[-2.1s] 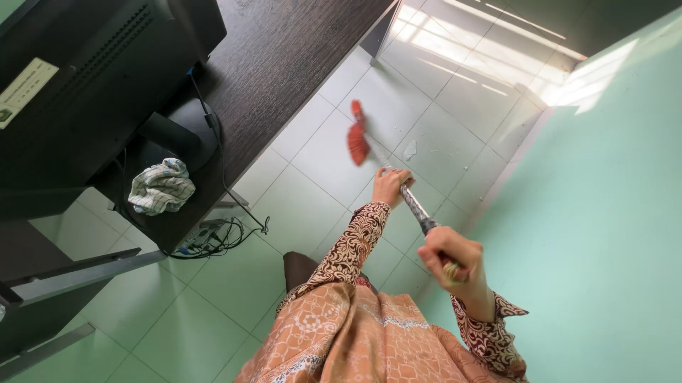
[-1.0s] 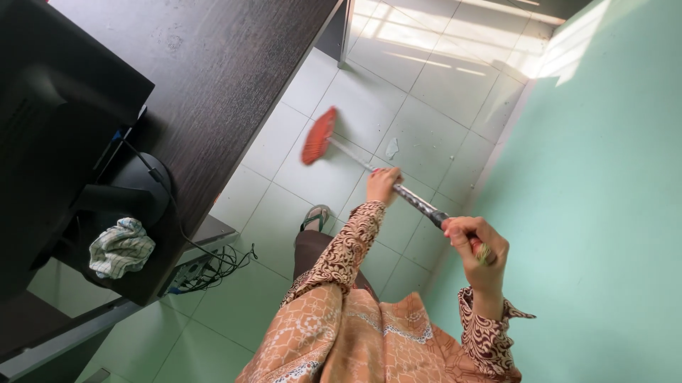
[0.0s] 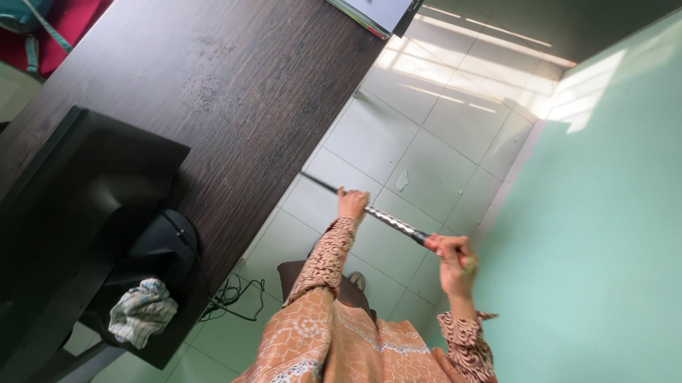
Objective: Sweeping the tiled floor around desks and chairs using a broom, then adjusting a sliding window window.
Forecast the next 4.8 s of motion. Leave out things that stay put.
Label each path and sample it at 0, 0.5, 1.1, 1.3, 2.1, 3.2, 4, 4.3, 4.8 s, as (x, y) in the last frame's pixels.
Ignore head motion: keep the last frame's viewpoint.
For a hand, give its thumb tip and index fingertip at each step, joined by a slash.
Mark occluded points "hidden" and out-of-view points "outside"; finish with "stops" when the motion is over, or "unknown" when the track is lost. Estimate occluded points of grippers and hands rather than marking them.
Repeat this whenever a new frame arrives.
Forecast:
red broom with long metal handle: (357, 203) (423, 186) (368, 177) (381, 166) (413, 192) (420, 363) outside outside (479, 360)
left hand: (363, 199)/(365, 200) (447, 221)/(456, 215) (360, 177)/(364, 175) (373, 164)/(375, 164) (457, 216)/(452, 213) outside outside outside (453, 356)/(462, 352)
right hand: (446, 244)/(446, 247) (571, 355)/(575, 334) (442, 188)/(450, 198) (444, 198)/(450, 207) outside/(622, 339) outside outside outside outside

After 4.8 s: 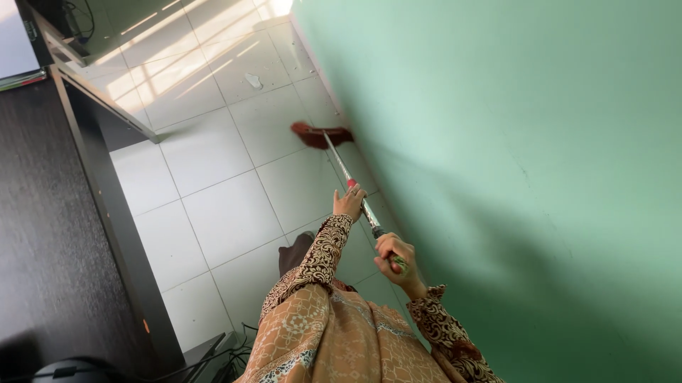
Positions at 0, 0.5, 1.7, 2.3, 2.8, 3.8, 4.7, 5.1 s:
red broom with long metal handle: (352, 185) (412, 195) (383, 34) outside (284, 17) (225, 29) (176, 31) (173, 16)
left hand: (364, 204)/(365, 195) (432, 213)/(424, 208) (392, 61)/(383, 57) (358, 5)/(348, 2) (307, 40)/(298, 42) (249, 48)/(246, 52) (214, 21)/(208, 31) (206, 32)/(202, 39)
right hand: (375, 258)/(384, 257) (505, 152)/(501, 171) outside outside outside outside outside outside

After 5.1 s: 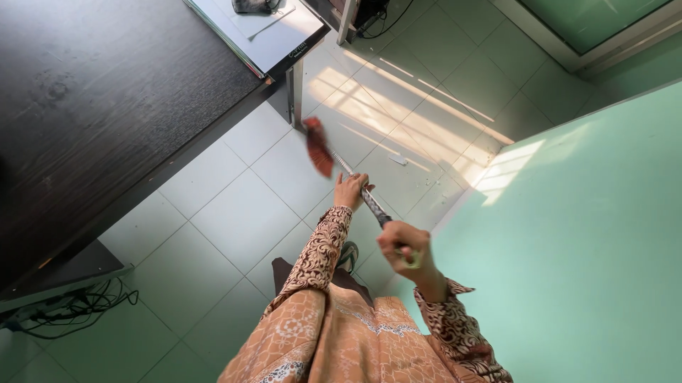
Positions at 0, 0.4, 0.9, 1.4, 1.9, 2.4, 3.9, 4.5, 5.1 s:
red broom with long metal handle: (355, 178) (388, 193) (387, 254) (403, 274) (441, 332) (439, 268) (434, 189) (401, 132) (426, 59)
left hand: (373, 186)/(365, 184) (433, 222)/(418, 218) (403, 252)/(397, 246) (439, 314)/(433, 297) (440, 331)/(441, 318) (446, 286)/(441, 275) (430, 190)/(423, 193) (407, 137)/(399, 140) (413, 83)/(408, 86)
right hand: (378, 237)/(386, 245) (554, 361)/(525, 342) (402, 308)/(406, 318) outside outside (427, 381)/outside (561, 169)/(557, 192) (413, 154)/(430, 160) (535, 8)/(528, 19)

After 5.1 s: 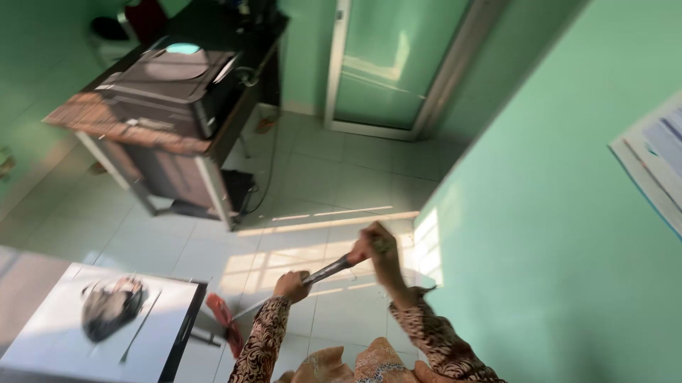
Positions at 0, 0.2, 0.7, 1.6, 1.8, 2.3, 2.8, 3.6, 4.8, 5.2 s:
red broom with long metal handle: (307, 280) (309, 275) (369, 244) (384, 263) (352, 259) (298, 262) (241, 253) (214, 169) outside outside
left hand: (310, 281)/(307, 284) (315, 275)/(313, 278) (385, 252)/(387, 243) (406, 274)/(406, 270) (389, 252)/(386, 248) (328, 265)/(330, 257) (259, 253)/(257, 256) (240, 180)/(238, 187) outside outside
right hand: (362, 233)/(363, 242) (338, 256)/(344, 265) (394, 263)/(402, 251) (423, 289)/(418, 289) (351, 230)/(371, 234) (276, 286)/(294, 274) (254, 219)/(262, 218) (172, 131)/(171, 119) outside outside

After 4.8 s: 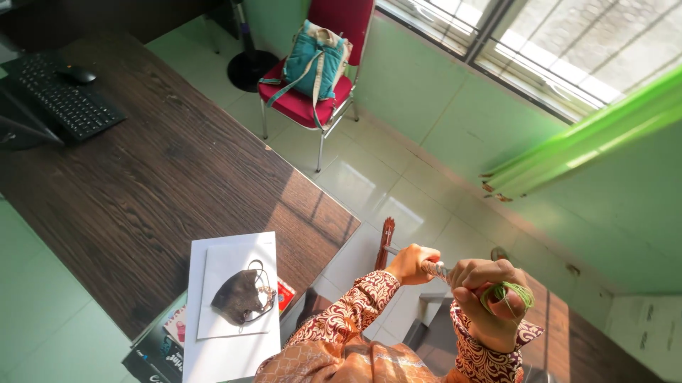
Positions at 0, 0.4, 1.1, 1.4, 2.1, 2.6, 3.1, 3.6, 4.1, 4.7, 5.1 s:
red broom with long metal handle: (426, 266) (404, 181) (366, 87) (365, 57) (268, 8) outside outside outside (96, 2) outside outside
left hand: (441, 267)/(432, 265) (419, 192)/(412, 191) (374, 100)/(368, 106) (371, 72)/(366, 80) (283, 26)/(280, 35) outside/(233, 7) outside outside (136, 29)/(127, 29) outside outside
right hand: (453, 287)/(469, 282) (443, 155)/(457, 147) (407, 25)/(412, 17) outside outside outside outside outside outside outside outside

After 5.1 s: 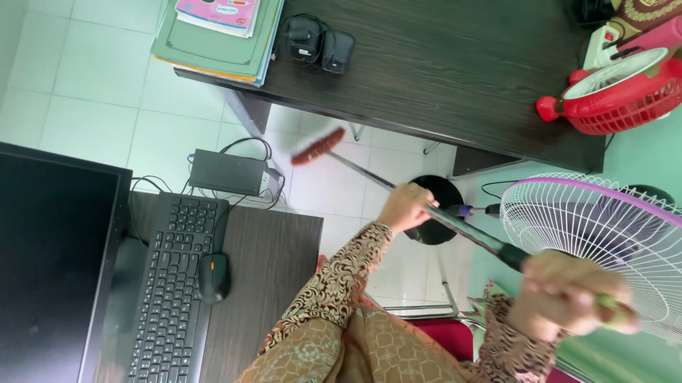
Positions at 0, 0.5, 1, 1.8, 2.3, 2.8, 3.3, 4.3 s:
red broom with long metal handle: (405, 195) (386, 213) (387, 203) (421, 251) (392, 258) (437, 276) (426, 231) (434, 209)
left hand: (436, 210)/(427, 203) (404, 219)/(400, 213) (412, 218)/(408, 211) (448, 258)/(434, 254) (411, 249)/(398, 259) (467, 276)/(452, 279) (448, 247)/(438, 244) (434, 236)/(439, 229)
right hand: (579, 275)/(571, 273) (481, 260)/(481, 264) (506, 303)/(513, 304) (597, 381)/(590, 377) (510, 329)/(509, 336) outside (491, 302)/(491, 306) (431, 270)/(441, 271)

